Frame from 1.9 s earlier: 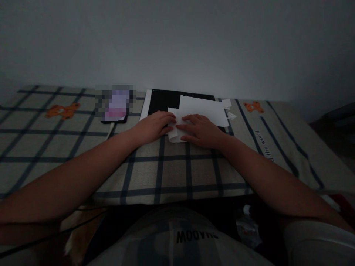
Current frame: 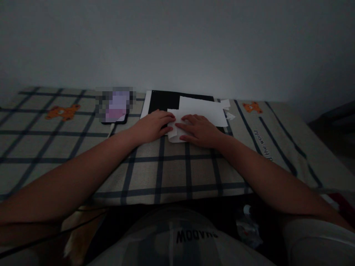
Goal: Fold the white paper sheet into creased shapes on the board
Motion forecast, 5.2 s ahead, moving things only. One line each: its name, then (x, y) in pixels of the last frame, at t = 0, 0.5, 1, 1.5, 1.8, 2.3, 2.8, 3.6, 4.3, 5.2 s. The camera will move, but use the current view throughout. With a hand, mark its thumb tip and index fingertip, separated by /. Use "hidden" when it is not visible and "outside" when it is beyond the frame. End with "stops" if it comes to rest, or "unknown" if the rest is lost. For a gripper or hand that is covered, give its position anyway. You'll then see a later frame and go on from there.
left hand: (171, 128)/(176, 121) (171, 128)/(175, 119) (170, 128)/(173, 117) (169, 117)/(172, 115) (168, 111)/(171, 109) (168, 116)/(170, 109) (169, 122)/(171, 114) (171, 118)/(174, 118) (168, 128)/(173, 116) (171, 126)/(173, 117)

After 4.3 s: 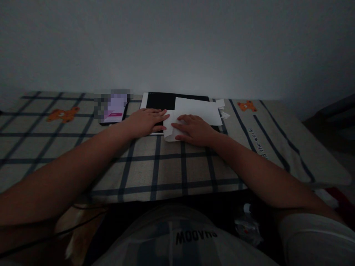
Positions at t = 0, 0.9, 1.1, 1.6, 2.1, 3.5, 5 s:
left hand: (165, 128)/(170, 116) (167, 126)/(169, 117) (167, 125)/(170, 123) (166, 129)/(171, 125) (169, 135)/(173, 122) (168, 142)/(175, 127) (165, 142)/(175, 128)
right hand: (175, 138)/(172, 125) (178, 135)/(175, 123) (178, 134)/(175, 121) (181, 132)/(177, 127) (181, 130)/(176, 123) (180, 135)/(175, 128) (180, 137)/(174, 126)

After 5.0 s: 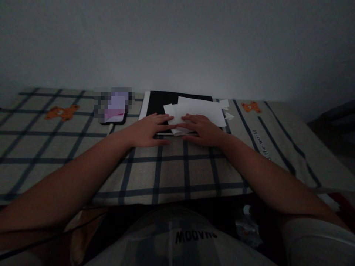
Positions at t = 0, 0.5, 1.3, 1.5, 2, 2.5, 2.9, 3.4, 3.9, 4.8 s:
left hand: (167, 143)/(177, 128) (168, 141)/(177, 129) (171, 122)/(174, 120) (171, 125)/(175, 122) (172, 130)/(175, 123) (174, 135)/(177, 124) (176, 137)/(177, 123) (174, 133)/(176, 124) (175, 136)/(176, 123) (173, 130)/(171, 114)
right hand: (182, 138)/(177, 127) (182, 139)/(179, 130) (182, 139)/(178, 131) (182, 139)/(178, 131) (182, 139)/(179, 131) (182, 139)/(179, 131) (182, 139)/(179, 130) (183, 137)/(178, 126) (186, 131)/(178, 128) (185, 131)/(178, 128)

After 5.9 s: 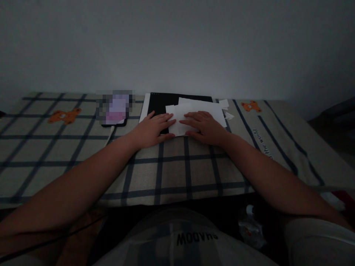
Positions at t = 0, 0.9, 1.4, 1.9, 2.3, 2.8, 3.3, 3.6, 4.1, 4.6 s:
small creased white paper sheet: (179, 120) (180, 120) (180, 121) (183, 121) (180, 130) (178, 133) (178, 129) (173, 131) (173, 133) (172, 134)
left hand: (173, 135)/(177, 121) (173, 132)/(176, 133) (173, 141)/(178, 136) (172, 138)/(178, 135) (170, 125)/(170, 109) (172, 128)/(173, 109) (166, 119)/(163, 100) (165, 117)/(162, 101) (166, 118)/(164, 104) (168, 120)/(166, 106)
right hand: (186, 133)/(180, 122) (187, 137)/(182, 130) (193, 132)/(182, 129) (198, 119)/(190, 119) (193, 125)/(185, 126) (189, 130)/(184, 131) (196, 119)/(188, 118) (193, 126)/(186, 128) (194, 131)/(186, 131) (191, 130)/(186, 131)

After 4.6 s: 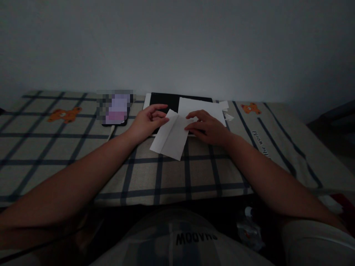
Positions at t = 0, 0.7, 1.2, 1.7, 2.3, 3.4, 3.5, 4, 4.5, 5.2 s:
small creased white paper sheet: (172, 134) (172, 132) (181, 128) (178, 135) (179, 137) (178, 137) (178, 137) (174, 135) stops
left hand: (168, 120)/(167, 106) (168, 120)/(166, 106) (173, 117)/(169, 104) (174, 119)/(173, 116) (177, 118)/(175, 118) (176, 117)/(175, 116) (177, 117)/(175, 117) (178, 117)/(174, 115) (177, 118)/(174, 117) (177, 114)/(173, 114)
right hand: (191, 131)/(186, 132) (189, 124)/(186, 120) (186, 110)/(184, 100) (182, 121)/(177, 118) (179, 123)/(180, 120) (177, 127)/(181, 119) (177, 127)/(181, 119) (178, 117)/(180, 122) (178, 120)/(183, 124) (178, 120)/(183, 124)

